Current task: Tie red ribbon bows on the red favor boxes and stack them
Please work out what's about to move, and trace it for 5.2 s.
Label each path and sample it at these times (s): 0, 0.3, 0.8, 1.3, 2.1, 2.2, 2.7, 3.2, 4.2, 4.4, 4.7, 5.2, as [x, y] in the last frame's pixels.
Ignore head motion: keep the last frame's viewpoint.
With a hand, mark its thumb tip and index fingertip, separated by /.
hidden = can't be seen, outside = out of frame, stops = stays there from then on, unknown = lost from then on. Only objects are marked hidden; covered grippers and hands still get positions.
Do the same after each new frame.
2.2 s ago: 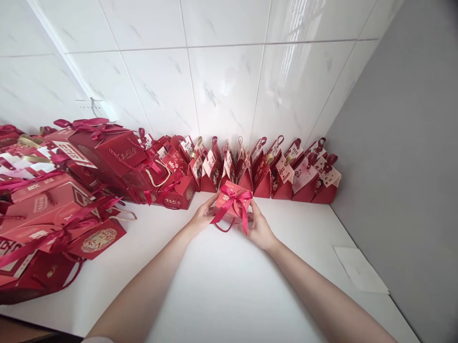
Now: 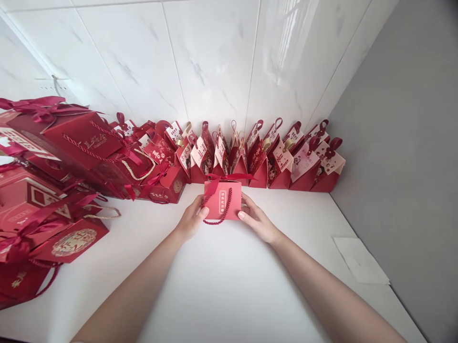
light red favor box with double-happiness label and bow: [223, 200] [222, 200] [221, 199] [220, 202] [222, 197] [220, 197] [229, 197] [228, 194] [220, 198] [216, 196] [212, 194] [224, 203]
left hand: [209, 207]/[213, 196] [210, 206]/[213, 198] [208, 207]/[214, 196] [204, 208]/[211, 198] [205, 208]/[204, 188] [206, 209]/[207, 190] [213, 214]/[216, 194] [210, 203]/[207, 187] [201, 198]/[215, 194] [201, 199]/[208, 197] [207, 205]/[210, 212] [209, 201]/[222, 210]
right hand: [239, 213]/[235, 191] [239, 213]/[236, 192] [240, 220]/[239, 191] [239, 217]/[238, 191] [238, 216]/[239, 191] [239, 213]/[241, 190] [248, 206]/[244, 188] [244, 208]/[253, 185] [241, 210]/[238, 199] [242, 212]/[233, 200] [240, 217]/[236, 202] [242, 212]/[241, 219]

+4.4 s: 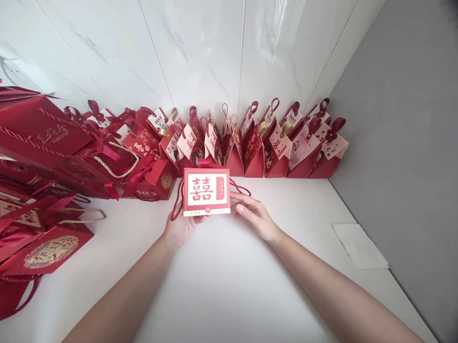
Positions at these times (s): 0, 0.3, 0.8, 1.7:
light red favor box with double-happiness label and bow: [207, 191] [203, 189] [216, 198] hidden
left hand: [191, 195]/[199, 193] [197, 202]/[202, 208] [199, 197]/[215, 205] [206, 219]/[190, 185]
right hand: [236, 208]/[226, 195] [234, 213]/[230, 196] [236, 208]/[236, 214] unknown

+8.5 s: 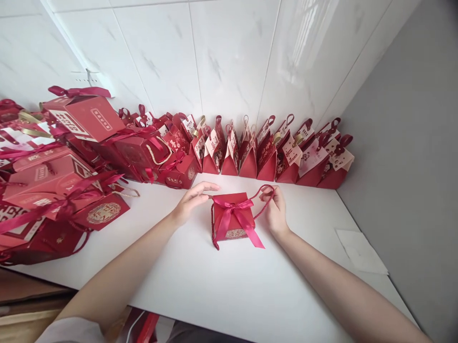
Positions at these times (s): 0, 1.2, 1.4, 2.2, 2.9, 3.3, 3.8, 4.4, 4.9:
left hand: [208, 197]/[218, 189] [226, 219]/[222, 215] [222, 218]/[220, 217] [220, 210]/[222, 217] [224, 211]/[215, 220] [219, 208]/[221, 220] [222, 205]/[222, 216] [225, 215]/[231, 218] [223, 209]/[217, 223]
right hand: [264, 198]/[265, 195] [249, 198]/[255, 207] [249, 203]/[256, 207] [250, 215]/[261, 224] [246, 203]/[257, 214] [248, 208]/[260, 215] [246, 206]/[260, 214] [246, 209]/[259, 215] [243, 194]/[253, 208]

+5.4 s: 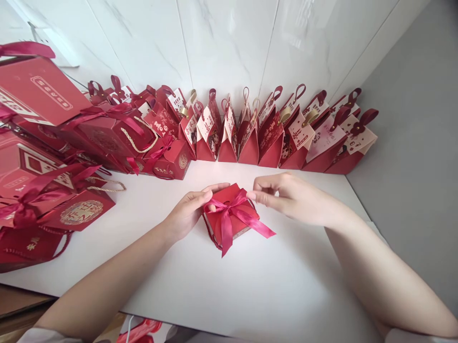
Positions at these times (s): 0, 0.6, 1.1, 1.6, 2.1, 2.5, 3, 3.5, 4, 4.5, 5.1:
left hand: [213, 191]/[219, 213] [215, 194]/[213, 216] [217, 196]/[212, 218] [217, 195]/[212, 217] [215, 191]/[227, 193] [216, 190]/[225, 194] [217, 195]/[217, 208] [216, 194]/[227, 201] [215, 191]/[223, 195] [210, 190]/[217, 196] [217, 200]/[218, 212]
right hand: [247, 196]/[263, 205] [247, 214]/[251, 217] [251, 220]/[257, 221] [252, 227]/[259, 220] [251, 212]/[241, 218] [258, 212]/[248, 217] [240, 214]/[252, 220] [246, 211]/[245, 211] [244, 208]/[236, 214] [240, 204]/[236, 212] [243, 205]/[243, 209]

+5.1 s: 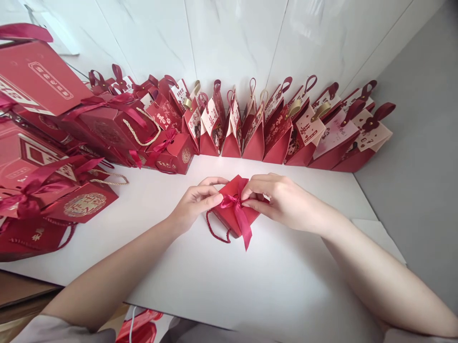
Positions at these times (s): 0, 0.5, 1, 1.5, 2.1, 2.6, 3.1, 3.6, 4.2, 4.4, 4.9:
dark red favor box with gold emblem, rope handles and bow: [235, 206] [234, 206] [234, 206] [235, 206] [235, 206] [236, 207] [235, 210] [232, 210] [231, 211] [231, 214] [233, 216]
left hand: [222, 195]/[222, 207] [218, 186]/[227, 193] [222, 189]/[226, 195] [227, 198]/[227, 197] [229, 201]/[229, 200] [226, 206]/[227, 206] [221, 218]/[215, 221] [222, 194]/[217, 214] [221, 187]/[232, 198] [224, 195]/[221, 216] [226, 205]/[213, 222]
right hand: [248, 201]/[248, 205] [247, 204]/[242, 209] [248, 198]/[246, 202] [247, 200]/[243, 205] [245, 202]/[240, 207] [250, 202]/[242, 210] [251, 206]/[245, 210] [244, 208]/[242, 213] [255, 206]/[252, 220] [259, 234]/[272, 237] [255, 222]/[274, 228]

